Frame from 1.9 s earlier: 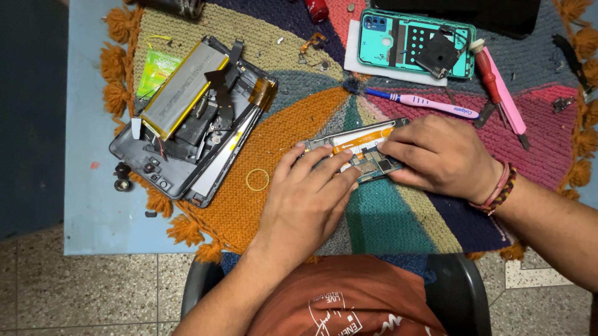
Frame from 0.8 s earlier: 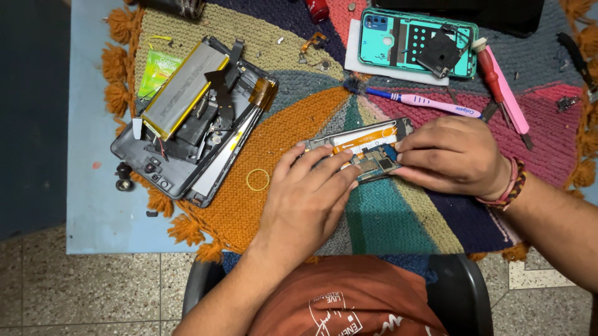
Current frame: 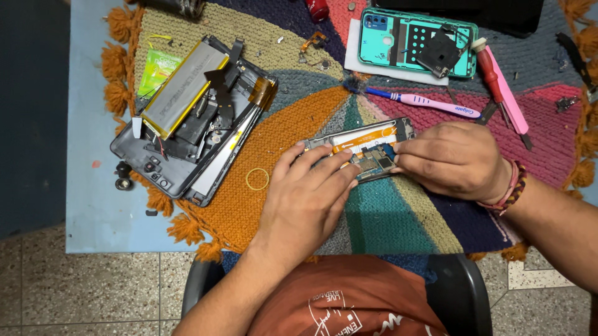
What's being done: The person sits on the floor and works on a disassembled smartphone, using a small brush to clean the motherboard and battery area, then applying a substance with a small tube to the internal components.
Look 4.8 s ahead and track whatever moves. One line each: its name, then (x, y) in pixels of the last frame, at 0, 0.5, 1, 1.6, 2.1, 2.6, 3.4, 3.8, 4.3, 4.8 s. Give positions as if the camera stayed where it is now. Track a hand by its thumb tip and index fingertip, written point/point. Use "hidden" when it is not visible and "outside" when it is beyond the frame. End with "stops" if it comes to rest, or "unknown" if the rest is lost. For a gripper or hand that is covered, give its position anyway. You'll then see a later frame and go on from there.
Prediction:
left hand: (351, 187)/(356, 169) (351, 189)/(357, 169) (350, 189)/(356, 171) (351, 190)/(357, 170) (349, 188)/(357, 170) (349, 190)/(356, 170) (348, 190)/(356, 170) (349, 190)/(357, 170) (349, 190)/(355, 171) (340, 194)/(342, 171)
right hand: (398, 167)/(401, 157) (394, 168)/(400, 151) (397, 165)/(394, 151) (394, 171)/(391, 152) (394, 174)/(390, 154) (395, 175)/(391, 154) (393, 174)/(386, 147) (390, 172)/(385, 152) (390, 168)/(384, 151) (406, 157)/(388, 145)

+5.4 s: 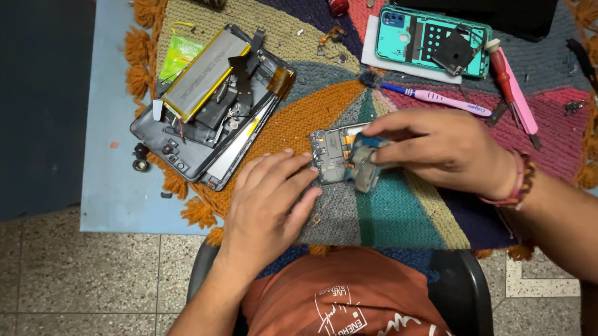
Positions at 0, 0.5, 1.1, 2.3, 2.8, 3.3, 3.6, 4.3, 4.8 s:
small blue phone motherboard: (365, 162) (324, 174) (325, 180) (334, 186) (330, 160) (333, 174) (331, 172) (328, 157) (327, 156)
left hand: (317, 195)/(312, 172) (324, 207)/(305, 157) (328, 209)/(308, 157) (333, 218)/(318, 159) (329, 212)/(303, 152) (331, 214)/(312, 157) (330, 209)/(318, 162) (325, 196)/(317, 154) (326, 195)/(317, 153)
right hand: (395, 161)/(380, 157) (349, 174)/(339, 167) (349, 174)/(337, 158) (353, 185)/(340, 158) (353, 193)/(357, 183) (356, 202)/(360, 196) (358, 202)/(354, 195) (410, 134)/(413, 123) (409, 133)/(411, 122)

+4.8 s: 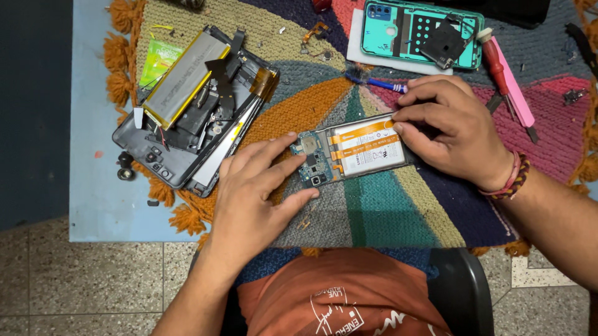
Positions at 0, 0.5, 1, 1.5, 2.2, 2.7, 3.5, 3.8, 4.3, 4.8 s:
right hand: (398, 129)/(400, 118) (397, 130)/(399, 119) (397, 129)/(399, 118) (396, 129)/(398, 119) (396, 129)/(397, 119) (395, 130)/(396, 119) (381, 178)/(370, 150) (380, 179)/(370, 139) (381, 179)/(379, 148) (382, 177)/(379, 149)

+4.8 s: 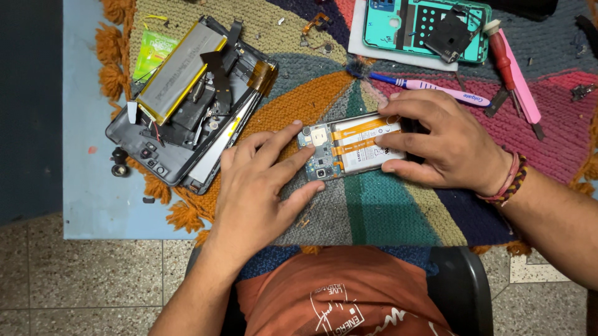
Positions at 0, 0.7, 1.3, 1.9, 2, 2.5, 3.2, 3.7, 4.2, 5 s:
left hand: (320, 191)/(312, 149) (324, 196)/(323, 155) (329, 196)/(327, 157) (326, 194)/(321, 153) stops
right hand: (385, 172)/(382, 143) (383, 168)/(379, 142) (382, 168)/(380, 142) (381, 169)/(377, 141) (377, 171)/(371, 142) (345, 184)/(329, 138) stops

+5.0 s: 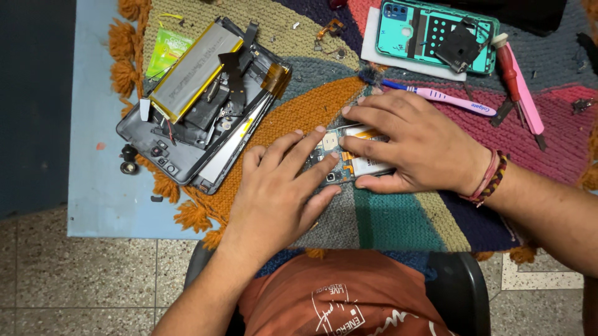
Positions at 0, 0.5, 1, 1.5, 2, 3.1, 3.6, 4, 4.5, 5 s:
right hand: (358, 183)/(344, 140) (358, 185)/(346, 140) (360, 186)/(346, 139) (358, 186)/(345, 140) (361, 184)/(349, 157) stops

